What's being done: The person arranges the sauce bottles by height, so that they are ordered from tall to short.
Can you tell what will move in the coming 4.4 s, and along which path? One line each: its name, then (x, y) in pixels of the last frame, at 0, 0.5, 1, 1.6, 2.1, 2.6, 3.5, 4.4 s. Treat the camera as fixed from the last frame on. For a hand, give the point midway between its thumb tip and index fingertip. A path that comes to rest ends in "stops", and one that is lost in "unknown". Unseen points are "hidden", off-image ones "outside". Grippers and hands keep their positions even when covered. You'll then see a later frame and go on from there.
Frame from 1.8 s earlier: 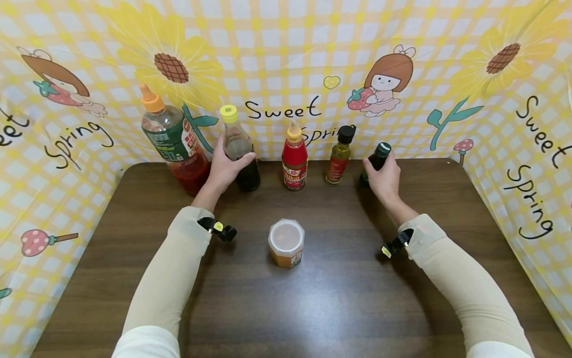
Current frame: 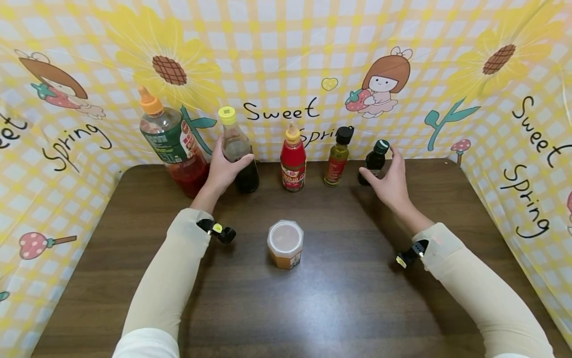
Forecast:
honey jar with white lid: (285, 245) (285, 245) (285, 245) (285, 245) (285, 245) (285, 245) (285, 244) (305, 236)
right hand: (367, 157) (372, 165) (353, 186) (307, 221) (278, 239) (270, 236) (268, 238) (287, 228)

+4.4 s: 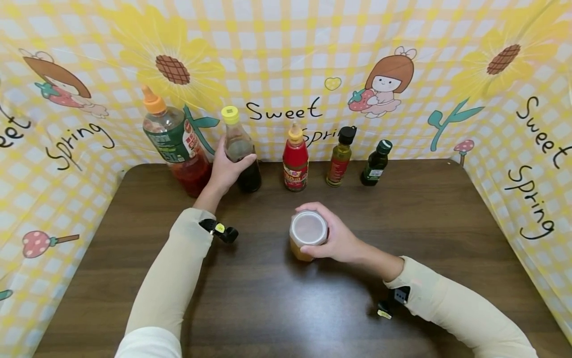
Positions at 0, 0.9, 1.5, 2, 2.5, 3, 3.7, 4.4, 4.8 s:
honey jar with white lid: (307, 236) (354, 227) (385, 217) (403, 207) (414, 201) (421, 193) (421, 179) (418, 173) (416, 171)
right hand: (289, 228) (338, 217) (371, 205) (390, 194) (402, 186) (410, 177) (411, 163) (407, 156) (406, 155)

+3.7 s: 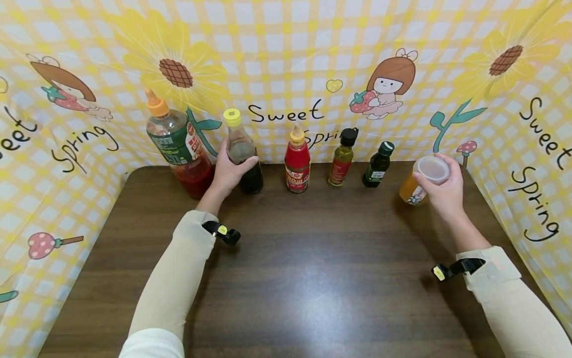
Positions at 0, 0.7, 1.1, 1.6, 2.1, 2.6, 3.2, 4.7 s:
honey jar with white lid: (424, 180) (420, 174) (418, 172) (417, 170) stops
right hand: (413, 164) (409, 158) (408, 156) (407, 153) (402, 152) (403, 152) (404, 154) (411, 155)

